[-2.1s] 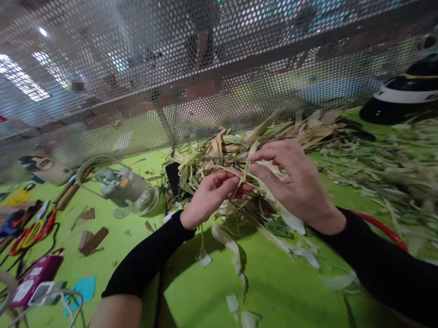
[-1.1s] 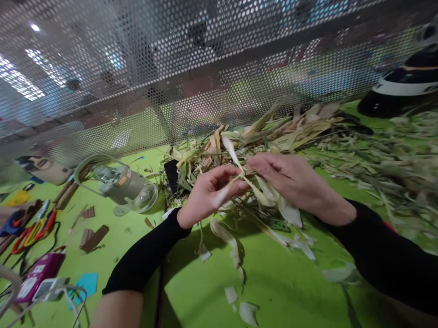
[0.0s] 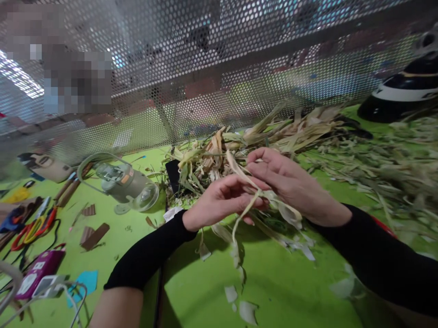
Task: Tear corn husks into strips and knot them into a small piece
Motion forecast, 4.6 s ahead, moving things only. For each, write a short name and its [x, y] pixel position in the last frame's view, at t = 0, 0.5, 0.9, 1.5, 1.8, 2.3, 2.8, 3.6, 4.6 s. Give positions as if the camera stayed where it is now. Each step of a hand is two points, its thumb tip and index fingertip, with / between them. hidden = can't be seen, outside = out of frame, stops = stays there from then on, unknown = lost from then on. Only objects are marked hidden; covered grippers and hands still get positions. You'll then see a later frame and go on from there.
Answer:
knotted pale corn husk strips: [259, 191] [260, 198] [241, 175] [243, 182] [240, 174] [240, 169] [245, 170] [261, 156] [269, 148]
left hand: [265, 201]/[266, 191] [267, 205]/[262, 195] [247, 184]/[244, 174] [250, 188]/[246, 177] [248, 182]/[227, 169] [238, 171]/[235, 170] [242, 169]/[236, 170] [219, 152]/[227, 150] [225, 164]/[227, 163]
right hand: [242, 162]/[248, 164] [242, 164]/[248, 160] [266, 170]/[278, 185] [242, 204]/[254, 224] [232, 184]/[259, 199] [238, 162]/[243, 177] [231, 177]/[236, 172] [248, 159]/[255, 148] [262, 145]/[273, 155]

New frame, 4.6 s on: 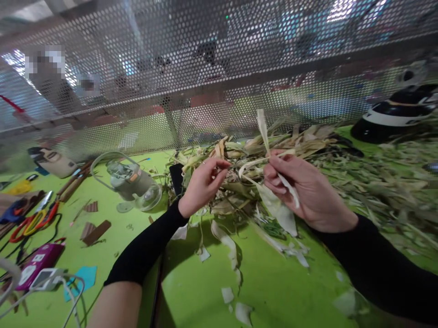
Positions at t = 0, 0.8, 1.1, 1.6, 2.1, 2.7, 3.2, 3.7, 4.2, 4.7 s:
knotted pale corn husk strips: [269, 159] [244, 172] [240, 175] [233, 176] [237, 175] [229, 185] [216, 216] [229, 204] [239, 203] [243, 208]
left hand: [228, 170]/[230, 169] [243, 172]/[240, 169] [249, 176]/[241, 171] [244, 177]/[237, 181] [240, 172]/[241, 177] [229, 183]/[237, 179] [212, 214]/[221, 212] [230, 202]/[237, 203] [245, 204]/[245, 201] [244, 208]/[248, 206]
right hand: [263, 155]/[272, 164] [242, 173]/[247, 173] [239, 170]/[241, 175] [239, 167]/[239, 172] [245, 158]/[244, 165] [296, 196]/[288, 192] [261, 241]/[262, 242] [241, 221]/[243, 221] [244, 221]/[234, 215] [254, 221]/[248, 220]

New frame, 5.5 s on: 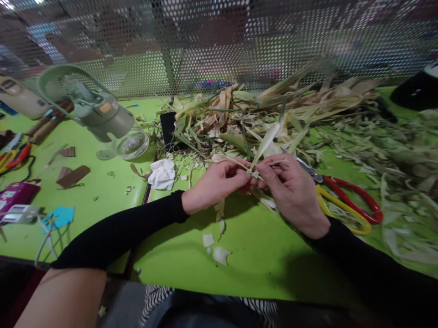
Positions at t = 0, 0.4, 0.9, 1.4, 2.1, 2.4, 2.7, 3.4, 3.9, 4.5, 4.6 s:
knotted pale corn husk strips: [250, 170] [248, 168] [243, 165] [247, 171] [254, 165] [247, 170] [246, 173] [250, 181] [253, 185] [253, 189] [253, 190]
left hand: [252, 172]/[253, 170] [252, 168]/[250, 167] [246, 165]/[246, 167] [256, 174]/[249, 172] [257, 168]/[256, 174] [253, 168]/[254, 180] [253, 156]/[255, 181] [256, 184]/[254, 193] [254, 190]/[257, 198] stops
right hand: [255, 164]/[259, 168] [252, 163]/[254, 168] [253, 168]/[255, 167] [249, 172]/[245, 175] [250, 166]/[252, 165] [254, 171]/[243, 170] [253, 174]/[241, 175] [252, 169]/[250, 161] [252, 180]/[244, 182] [256, 187]/[258, 192] [257, 190]/[259, 196]

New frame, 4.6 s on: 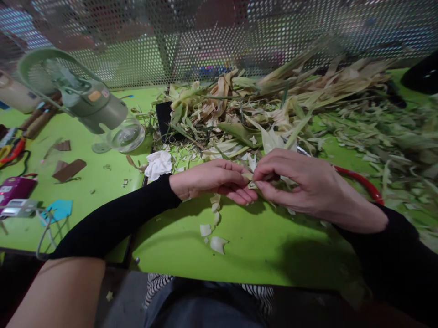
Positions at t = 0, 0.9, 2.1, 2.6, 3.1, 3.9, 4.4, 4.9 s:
knotted pale corn husk strips: [251, 179] [257, 180] [251, 157] [255, 168] [255, 179] [259, 189] [254, 160] [252, 160]
left hand: [250, 182]/[257, 187] [258, 191]/[266, 192] [265, 165]/[246, 157] [270, 175]/[257, 174] [269, 184]/[252, 184] [270, 178]/[263, 195] [252, 160]/[250, 158] [253, 166]/[246, 170]
right hand: [256, 179]/[257, 185] [258, 177]/[255, 178] [244, 168]/[257, 182] [259, 147]/[255, 158] [246, 159]/[242, 157] [256, 145]/[249, 161] [254, 150]/[262, 160] [248, 158]/[254, 159]

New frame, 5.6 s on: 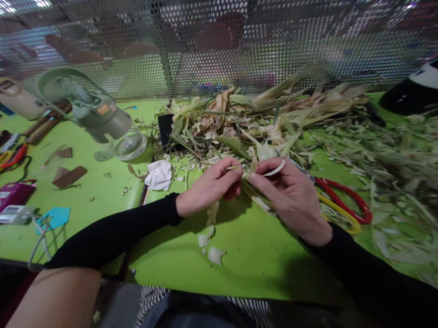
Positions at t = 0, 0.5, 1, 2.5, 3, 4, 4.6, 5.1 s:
knotted pale corn husk strips: [248, 174] [250, 171] [250, 170] [254, 184] [253, 184] [249, 176] stops
left hand: [245, 167]/[240, 176] [247, 163]/[245, 171] [250, 167]/[243, 170] [260, 193]/[246, 192] [250, 189]/[246, 188] [259, 181]/[243, 185] [260, 178]/[250, 170] [252, 182]/[247, 177]
right hand: [244, 172]/[254, 174] [250, 169]/[261, 171] [252, 165]/[260, 169] [250, 170]/[255, 177] [267, 158]/[254, 161] [248, 171]/[248, 169] [247, 169]/[256, 169] [249, 176]/[265, 180]

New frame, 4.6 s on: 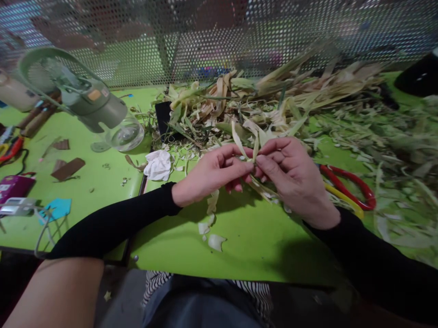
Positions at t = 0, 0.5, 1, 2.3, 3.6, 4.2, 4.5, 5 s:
knotted pale corn husk strips: [252, 161] [252, 162] [244, 164] [247, 157] [253, 158] [248, 160] [250, 155] [243, 120]
left hand: [263, 165]/[253, 157] [255, 169]/[249, 164] [250, 171]/[245, 170] [246, 157]/[252, 158] [250, 169]/[241, 177] [255, 178]/[245, 184] [264, 159]/[247, 158] [244, 124]/[254, 123]
right hand: [250, 155]/[259, 155] [252, 162]/[268, 166] [252, 155]/[252, 161] unknown

